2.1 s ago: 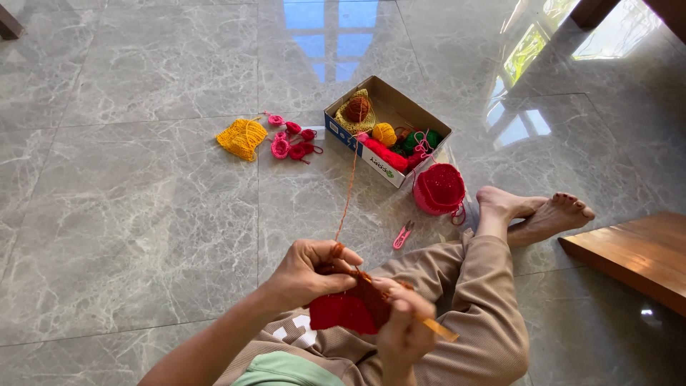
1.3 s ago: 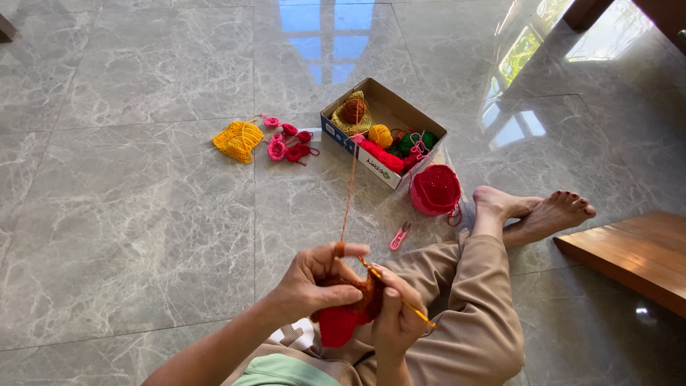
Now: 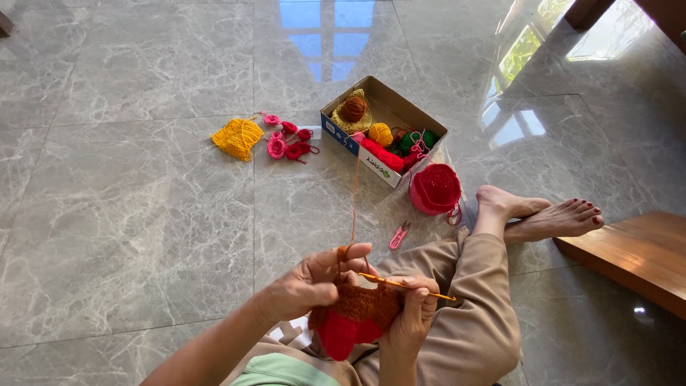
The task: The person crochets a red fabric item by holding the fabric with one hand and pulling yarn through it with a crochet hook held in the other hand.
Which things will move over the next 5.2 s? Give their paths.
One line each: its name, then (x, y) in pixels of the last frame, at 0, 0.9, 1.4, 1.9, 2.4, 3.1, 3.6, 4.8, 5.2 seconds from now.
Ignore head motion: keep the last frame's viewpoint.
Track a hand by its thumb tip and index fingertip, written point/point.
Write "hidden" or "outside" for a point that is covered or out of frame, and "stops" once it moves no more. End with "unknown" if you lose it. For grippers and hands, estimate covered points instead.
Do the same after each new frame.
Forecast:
orange crochet hook: (406, 286) (408, 288) (380, 327) (396, 319) (394, 295) (374, 299) (413, 302) (411, 321) (416, 307)
red and brown crochet fabric: (353, 317) (345, 310) (350, 295) (331, 297) (342, 306) (330, 317) (337, 313) (331, 310) (328, 313)
left hand: (334, 300)/(363, 249) (344, 291)/(359, 262) (348, 278)/(355, 250) (340, 278)/(344, 254) (356, 293)/(352, 221) (350, 300)/(349, 225) (342, 292)/(349, 219) (346, 292)/(359, 233) (344, 295)/(360, 245)
right hand: (423, 294)/(409, 286) (419, 288)/(405, 283) (368, 308)/(374, 304) (394, 312)/(394, 305) (396, 295)/(388, 288) (371, 303)/(372, 295) (420, 300)/(408, 298) (412, 326)/(407, 308) (429, 318)/(415, 302)

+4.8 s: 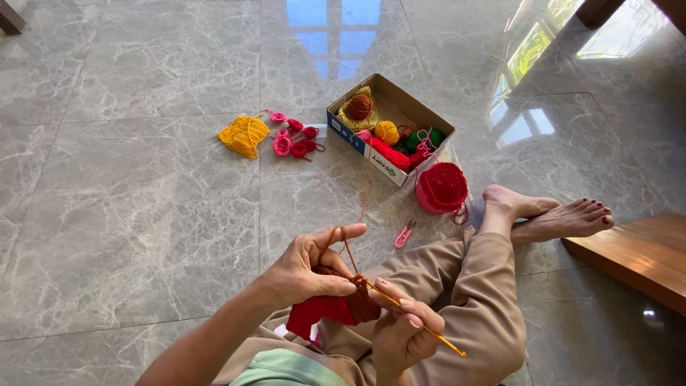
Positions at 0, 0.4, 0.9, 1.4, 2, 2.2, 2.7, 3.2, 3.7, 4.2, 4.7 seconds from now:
orange crochet hook: (413, 317) (418, 304) (412, 297) (397, 295) (387, 276) (391, 276) (397, 287) (385, 303) (401, 291) (366, 267) (391, 277)
red and brown crochet fabric: (333, 306) (330, 309) (324, 317) (345, 306) (339, 303) (341, 306) (339, 299) (334, 298) (346, 302) (338, 295) (326, 292)
left hand: (349, 288)/(362, 230) (346, 291)/(363, 241) (332, 300)/(369, 264) (359, 290)/(361, 225) (336, 283)/(352, 245) (334, 289)/(353, 252) (328, 276)/(345, 242) (336, 279)/(349, 249) (348, 278)/(342, 207) (349, 267)/(326, 200) (331, 270)/(336, 212)
right hand: (413, 322)/(409, 305) (430, 315)/(417, 299) (433, 299)/(414, 295) (392, 294)/(389, 286) (398, 277)/(384, 273) (406, 277)/(390, 273) (394, 281)/(386, 280) (384, 301)/(381, 293) (407, 295)/(397, 283) (357, 262)/(356, 253) (395, 279)/(385, 271)

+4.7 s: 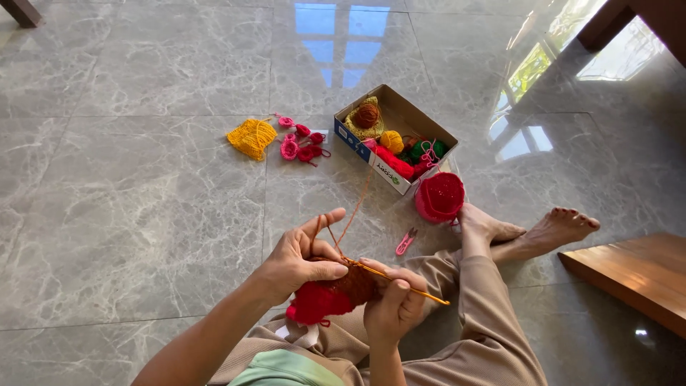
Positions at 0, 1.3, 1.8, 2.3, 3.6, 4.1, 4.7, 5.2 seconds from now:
orange crochet hook: (397, 282) (405, 314) (410, 295) (388, 302) (374, 302) (414, 304) (409, 294) (411, 310)
red and brown crochet fabric: (332, 295) (333, 306) (325, 312) (350, 287) (337, 302) (341, 306) (362, 315) (358, 316)
left hand: (338, 273)/(343, 216) (345, 287)/(360, 237) (336, 295)/(361, 262) (352, 290)/(364, 243) (351, 284)/(362, 239) (356, 287)/(367, 256) (320, 247)/(313, 273) (350, 297)/(347, 199)
right hand: (401, 284)/(391, 276) (405, 316)/(400, 301) (430, 296)/(412, 293) (381, 292)/(383, 284) (368, 301)/(367, 296) (430, 308)/(415, 302) (421, 294)/(408, 292) (417, 311)/(402, 305)

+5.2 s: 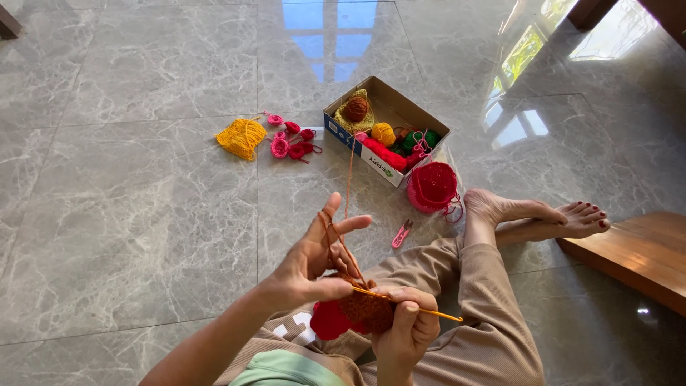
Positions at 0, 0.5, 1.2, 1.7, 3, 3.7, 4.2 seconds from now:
orange crochet hook: (406, 303) (404, 299) (387, 294) (385, 298) (413, 317) (380, 301) (407, 286)
red and brown crochet fabric: (353, 312) (355, 311) (351, 293) (342, 309) (334, 307) (342, 295) (345, 309)
left hand: (344, 293)/(338, 195) (311, 251)/(348, 227) (369, 291)/(340, 200) (360, 294)/(350, 217) (343, 289)/(356, 224) (352, 291)/(359, 235) (344, 291)/(359, 246)
right hand: (412, 305)/(397, 299) (419, 299)/(404, 296) (387, 290)/(385, 285) (382, 299)/(385, 293) (416, 323)/(410, 308) (373, 293)/(375, 288) (430, 291)/(410, 285)

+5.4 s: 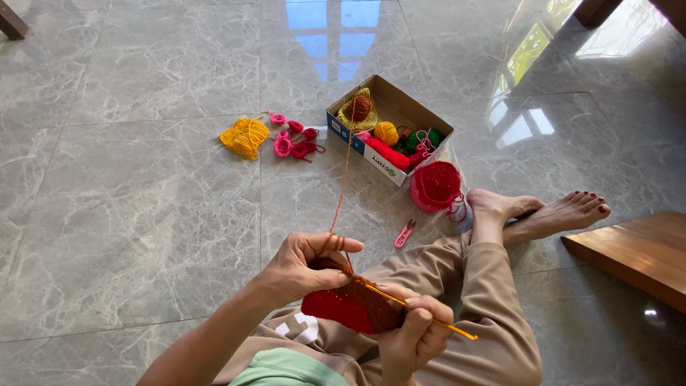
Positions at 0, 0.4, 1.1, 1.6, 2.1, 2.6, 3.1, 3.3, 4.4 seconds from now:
orange crochet hook: (416, 309) (400, 299) (403, 288) (380, 286) (420, 292) (396, 295) (404, 304) (415, 313) (421, 313)
red and brown crochet fabric: (352, 303) (354, 299) (354, 307) (343, 303) (340, 304) (352, 303) (342, 304) (335, 307) (345, 314)
left hand: (344, 282)/(357, 250) (357, 286)/(362, 228) (363, 293)/(359, 211) (358, 280)/(360, 224) (350, 282)/(357, 252) (367, 283)/(334, 195) (353, 278)/(344, 207) (347, 283)/(346, 204) (353, 290)/(343, 203)
right hand: (422, 308)/(415, 304) (395, 296)/(396, 290) (425, 294)/(407, 284) (377, 285)/(377, 282) (438, 299)/(422, 290) (395, 300)/(391, 289) (405, 310)/(405, 299) (419, 324)/(413, 308) (432, 323)/(421, 307)

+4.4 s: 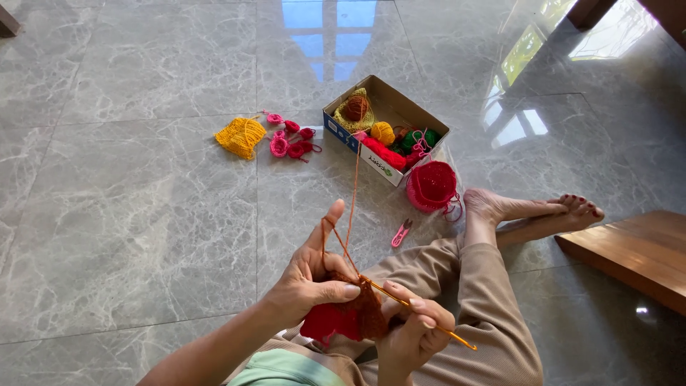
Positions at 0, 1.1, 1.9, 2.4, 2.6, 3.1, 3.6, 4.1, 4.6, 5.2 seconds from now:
orange crochet hook: (420, 314) (408, 324) (394, 298) (419, 313) (421, 315) (424, 315) (420, 310) (396, 294) (393, 284) (398, 282)
left hand: (352, 292)/(342, 204) (357, 290)/(352, 222) (360, 289)/(350, 209) (350, 291)/(347, 209) (347, 291)/(347, 209) (341, 296)/(361, 227) (344, 306)/(368, 242) (362, 295)/(359, 224) (358, 284)/(352, 221) (355, 292)/(363, 229)
right hand: (431, 324)/(420, 308) (412, 324)/(410, 316) (390, 300)/(393, 296) (424, 326)/(419, 309) (425, 326)/(420, 310) (444, 322)/(428, 311) (438, 307)/(421, 308) (395, 296)/(390, 287) (396, 285)/(390, 277) (418, 291)/(403, 279)

